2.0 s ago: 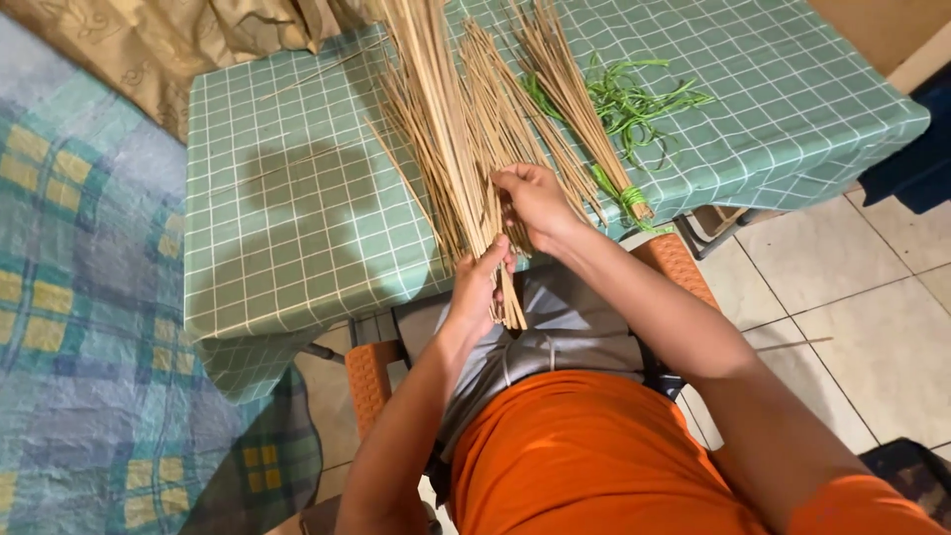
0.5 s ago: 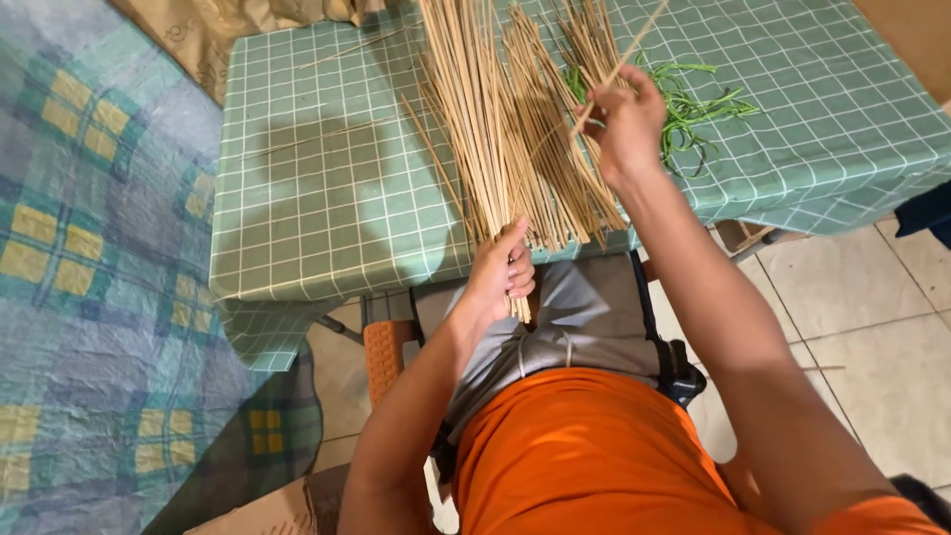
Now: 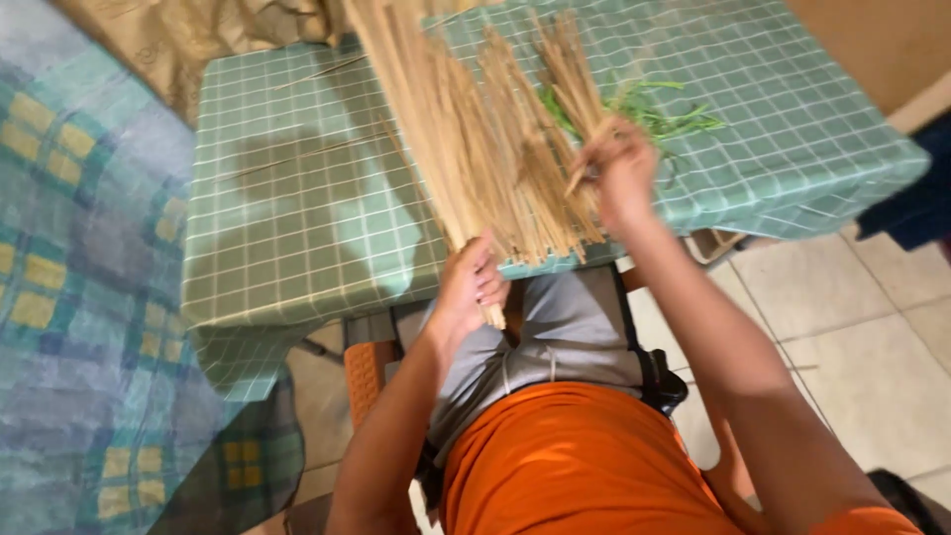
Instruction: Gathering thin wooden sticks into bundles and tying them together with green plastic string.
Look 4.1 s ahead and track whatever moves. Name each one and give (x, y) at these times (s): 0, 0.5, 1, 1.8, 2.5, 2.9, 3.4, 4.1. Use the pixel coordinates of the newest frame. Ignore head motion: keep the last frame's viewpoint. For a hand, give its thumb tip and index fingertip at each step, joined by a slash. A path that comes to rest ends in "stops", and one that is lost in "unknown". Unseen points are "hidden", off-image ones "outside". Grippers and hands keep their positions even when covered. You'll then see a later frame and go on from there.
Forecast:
bundle of thin wooden sticks: (437, 163) (429, 171) (418, 188) (420, 167) (429, 174) (456, 183) (474, 176) (453, 171)
thin wooden stick: (609, 126) (450, 205) (443, 228) hidden hidden hidden hidden hidden
left hand: (487, 229)/(477, 266) (500, 225)/(492, 255) (460, 212)/(467, 261) (483, 228)/(479, 266) (481, 216)/(486, 251) (503, 233)/(502, 274) (517, 240)/(509, 260) (518, 265)/(509, 263)
right hand: (596, 158)/(609, 117) (510, 307)/(505, 288) (515, 344)/(513, 314) (564, 248)/(563, 247) (518, 351)/(504, 343) (518, 344)/(519, 258) (511, 282)/(519, 255) (475, 167)/(480, 177)

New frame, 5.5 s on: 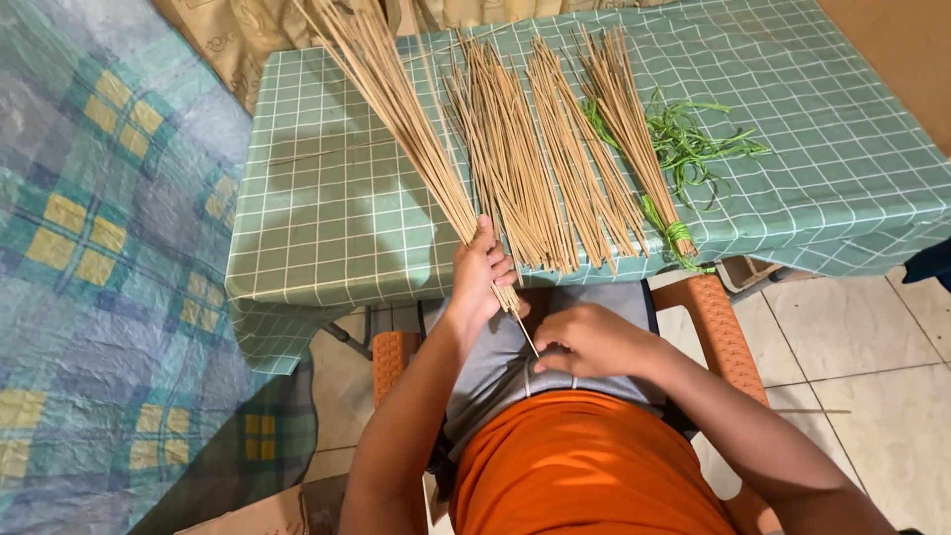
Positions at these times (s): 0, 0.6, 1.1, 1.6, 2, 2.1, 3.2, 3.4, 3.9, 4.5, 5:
bundle of thin wooden sticks: (428, 160) (465, 164) (439, 162) (463, 174) (475, 181) (470, 182) (500, 186) (503, 183) (448, 171) (466, 175) (472, 179)
left hand: (481, 212)/(486, 249) (512, 226)/(509, 261) (497, 223)/(498, 253) (502, 227)/(525, 243) (519, 229)/(532, 258) (517, 227)/(530, 258) (551, 250)/(533, 279) (553, 252)/(535, 282) (516, 233)/(502, 263) (518, 230)/(516, 261) (532, 235)/(525, 263)
right hand: (541, 372)/(546, 355) (547, 320)/(558, 298) (612, 248)/(611, 250) (587, 303)/(582, 296) (536, 333)/(541, 337) (535, 331)/(538, 333) (538, 347)/(543, 290) (537, 338)/(548, 287) (593, 272)/(581, 254) (596, 277)/(596, 281) (547, 352)/(540, 343)

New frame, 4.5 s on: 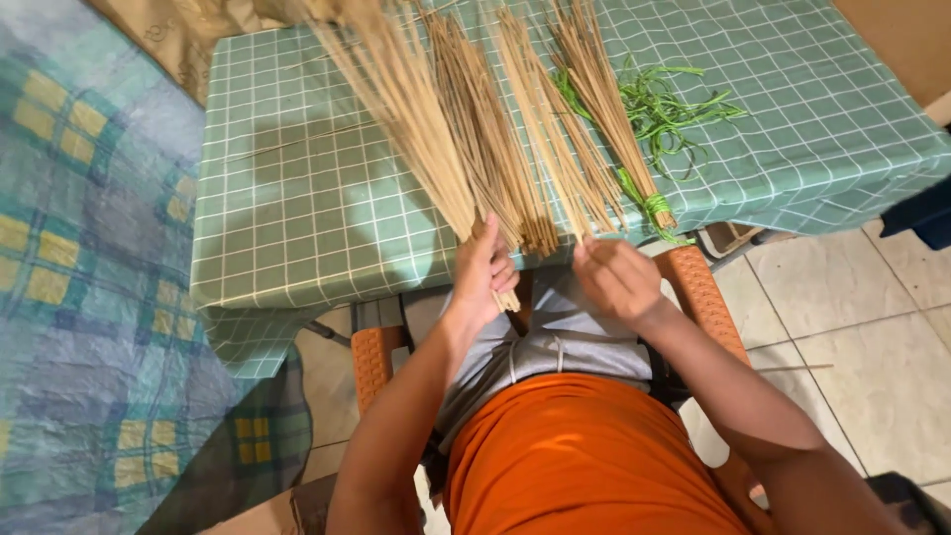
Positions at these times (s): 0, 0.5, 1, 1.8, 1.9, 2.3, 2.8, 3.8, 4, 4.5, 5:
bundle of thin wooden sticks: (434, 160) (441, 165) (455, 171) (436, 164) (435, 164) (432, 163) (417, 163) (415, 157) (416, 159) (470, 166) (434, 170)
thin wooden stick: hidden hidden hidden hidden hidden hidden hidden (532, 171) (533, 181) (423, 151) (461, 238)
left hand: (492, 215)/(493, 248) (508, 220)/(502, 249) (507, 225)/(496, 255) (499, 225)/(486, 252) (497, 225)/(485, 251) (480, 212)/(503, 233) (490, 216)/(491, 250) (483, 212)/(476, 244) (480, 210)/(474, 245) (525, 225)/(514, 260) (485, 209)/(480, 241)
right hand: (576, 258)/(576, 261) (529, 340)/(521, 330) (512, 331)/(514, 298) (571, 233)/(570, 235) (585, 225)/(584, 229) (550, 292)/(546, 296) (530, 295)/(536, 278) (558, 267)/(560, 219) (565, 263)/(567, 229) (518, 299)/(519, 287) (534, 363)/(514, 314)

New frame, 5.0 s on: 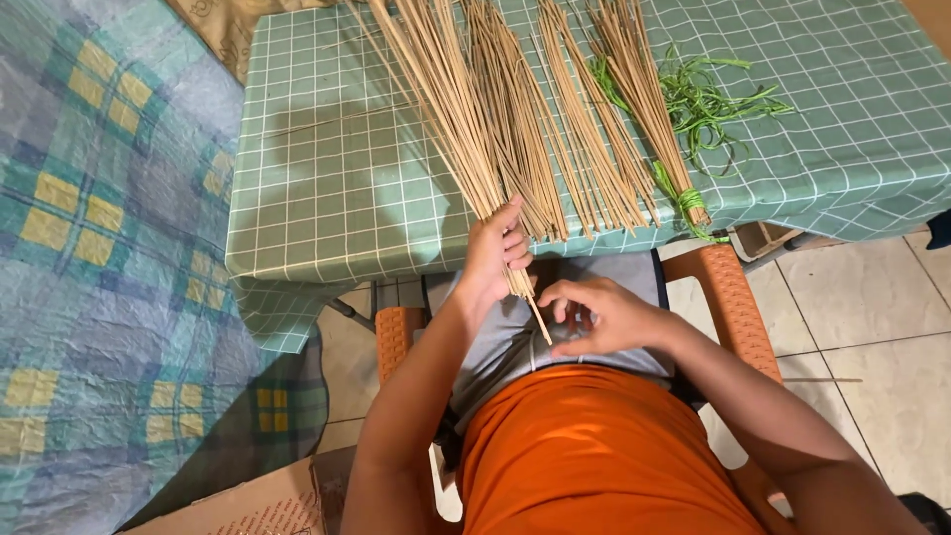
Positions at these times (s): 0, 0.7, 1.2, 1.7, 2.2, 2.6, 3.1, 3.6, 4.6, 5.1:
bundle of thin wooden sticks: (467, 153) (493, 157) (488, 147) (482, 148) (476, 146) (490, 159) (513, 156) (479, 145) (484, 166) (479, 145)
left hand: (515, 195)/(508, 227) (552, 209)/(532, 247) (546, 206)/(531, 246) (539, 205)/(521, 239) (521, 191)/(521, 232) (542, 207)/(537, 239) (563, 207)/(542, 256) (536, 208)/(519, 243) (527, 205)/(532, 232) (533, 198)/(534, 234)
right hand: (556, 352)/(539, 302) (548, 317)/(563, 309) (599, 249)/(614, 223) (617, 235)/(628, 209) (629, 227)/(630, 239) (538, 316)/(544, 323) (548, 321)/(558, 283) (591, 237)/(586, 227) (548, 311)/(555, 319) (547, 303)/(551, 288)

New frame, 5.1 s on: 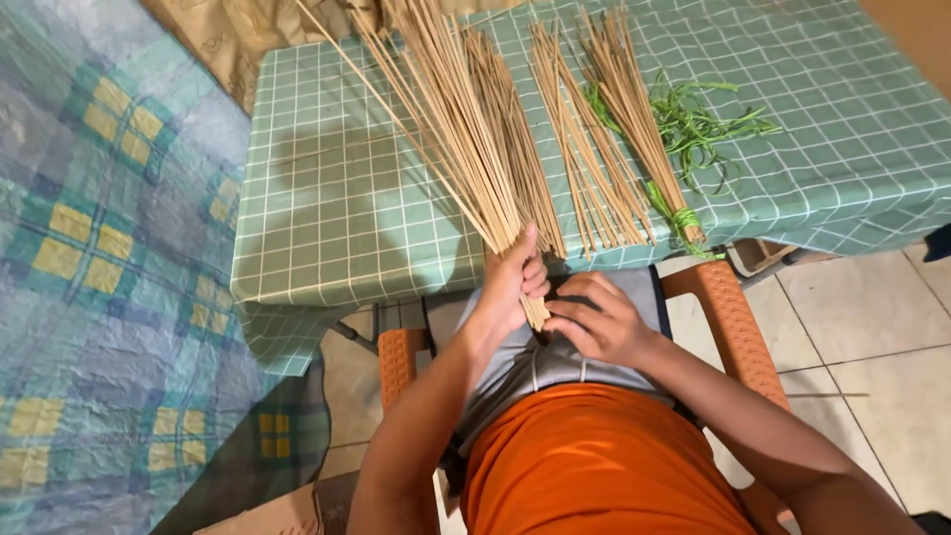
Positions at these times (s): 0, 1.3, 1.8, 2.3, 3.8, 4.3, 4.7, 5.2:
bundle of thin wooden sticks: (475, 171) (573, 115) (533, 131) (486, 157) (394, 181) (371, 179) (367, 183) (377, 184)
green plastic string: hidden hidden hidden (706, 162) (574, 202) (556, 220) (594, 193) (542, 207)
left hand: (528, 221)/(530, 256) (615, 292)/(610, 293) (596, 262)/(572, 286) (594, 270)/(572, 294) (565, 245)/(554, 274) (529, 228)/(518, 252) (516, 220)/(506, 244) (518, 219)/(504, 243)
right hand: (545, 323)/(548, 308) (558, 224)/(563, 202) (647, 155)/(647, 130) (726, 182)/(730, 181) (611, 196)/(602, 184) (620, 225)/(614, 215) (705, 175)/(701, 168) (648, 195)/(647, 129)

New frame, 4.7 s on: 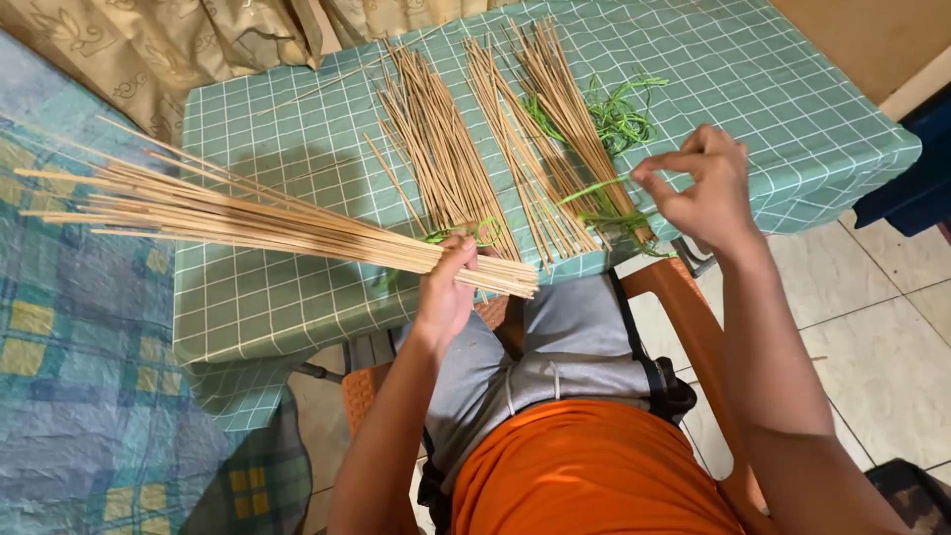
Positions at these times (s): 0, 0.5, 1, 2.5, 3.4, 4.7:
bundle of thin wooden sticks: (305, 229) (316, 228) (315, 240) (286, 290) (306, 330) (318, 276)
green plastic string: (542, 208) (491, 229) (573, 276) (470, 240) (496, 277) (497, 259)
left hand: (468, 246)/(460, 271) (469, 244)/(459, 269) (473, 242)/(475, 273) (470, 247)/(479, 248) (501, 262)/(496, 269) (471, 261)/(475, 254)
right hand: (646, 177)/(642, 171) (595, 203)/(583, 141) (577, 181)/(564, 213) (521, 238)/(523, 238) (517, 278)/(504, 278) (527, 218)/(509, 211)

